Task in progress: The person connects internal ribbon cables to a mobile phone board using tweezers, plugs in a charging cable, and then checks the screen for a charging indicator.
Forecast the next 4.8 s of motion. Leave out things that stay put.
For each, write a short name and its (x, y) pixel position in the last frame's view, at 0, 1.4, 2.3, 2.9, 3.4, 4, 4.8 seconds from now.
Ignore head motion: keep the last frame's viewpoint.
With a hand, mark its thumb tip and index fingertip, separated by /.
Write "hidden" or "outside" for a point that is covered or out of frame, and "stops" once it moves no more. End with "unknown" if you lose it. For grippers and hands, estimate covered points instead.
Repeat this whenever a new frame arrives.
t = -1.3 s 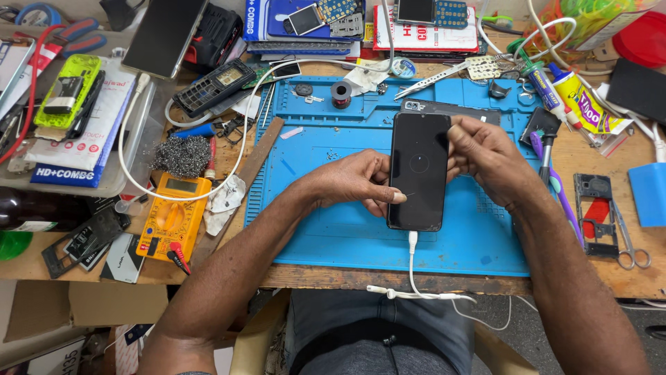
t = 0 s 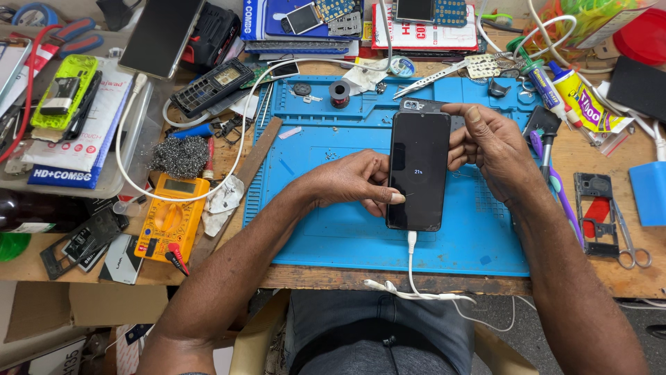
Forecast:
black smartphone: (418, 172) (421, 174) (413, 192) (403, 206) (402, 206) (432, 169) (421, 174)
white multi-head charging cable: (425, 296) (424, 301) (430, 314) (445, 311) (443, 308) (439, 289) (438, 296)
left hand: (401, 201)/(402, 189) (402, 202)/(404, 195) (400, 164)/(394, 103) (398, 185)/(402, 167) (397, 183)/(401, 167) (407, 166)/(422, 148) (403, 167)/(415, 149)
right hand: (474, 111)/(445, 113) (438, 199)/(458, 166) (429, 217)/(455, 173) (414, 232)/(420, 186) (413, 228)/(411, 186) (458, 184)/(468, 152) (459, 192)/(452, 161)

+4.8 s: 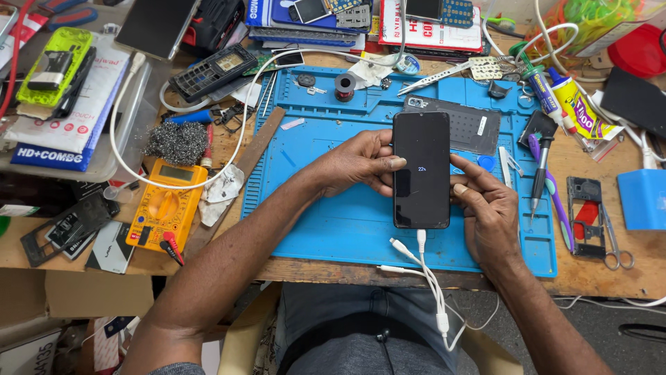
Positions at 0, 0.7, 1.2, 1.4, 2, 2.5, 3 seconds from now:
left hand: (405, 162)/(416, 145) (402, 161)/(413, 142) (402, 160)/(413, 144) (402, 161)/(413, 146) (401, 161)/(412, 144) (405, 157)/(415, 144) (406, 142)/(417, 145)
right hand: (457, 189)/(451, 159) (454, 190)/(450, 159) (455, 188)/(449, 158) (454, 189)/(449, 157) (452, 190)/(450, 159) (457, 185)/(454, 154) (459, 179)/(468, 147)

